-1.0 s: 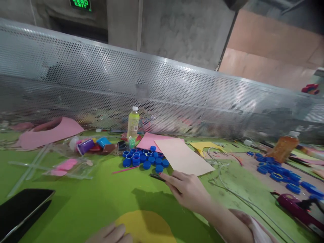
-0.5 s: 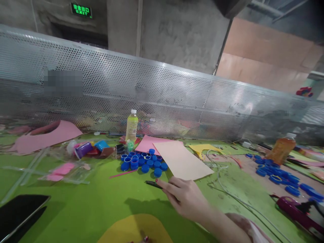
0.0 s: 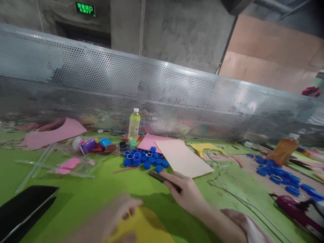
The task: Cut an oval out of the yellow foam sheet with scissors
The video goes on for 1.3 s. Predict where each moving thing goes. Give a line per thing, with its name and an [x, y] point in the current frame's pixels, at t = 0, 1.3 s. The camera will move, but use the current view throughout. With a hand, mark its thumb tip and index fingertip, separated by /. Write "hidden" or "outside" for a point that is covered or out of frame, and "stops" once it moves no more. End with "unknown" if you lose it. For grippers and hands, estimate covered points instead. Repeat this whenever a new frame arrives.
green utility knife: [167, 182] [177, 178]
right hand: [167, 182]/[160, 174] [170, 169]/[169, 173]

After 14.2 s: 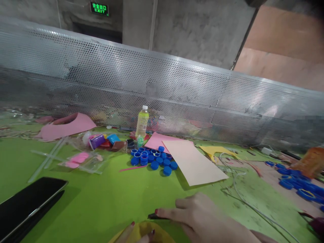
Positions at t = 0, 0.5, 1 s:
green utility knife: [165, 217] [170, 208] [175, 204]
right hand: [178, 221]/[154, 215] [173, 215]/[156, 209] [182, 209]/[158, 201]

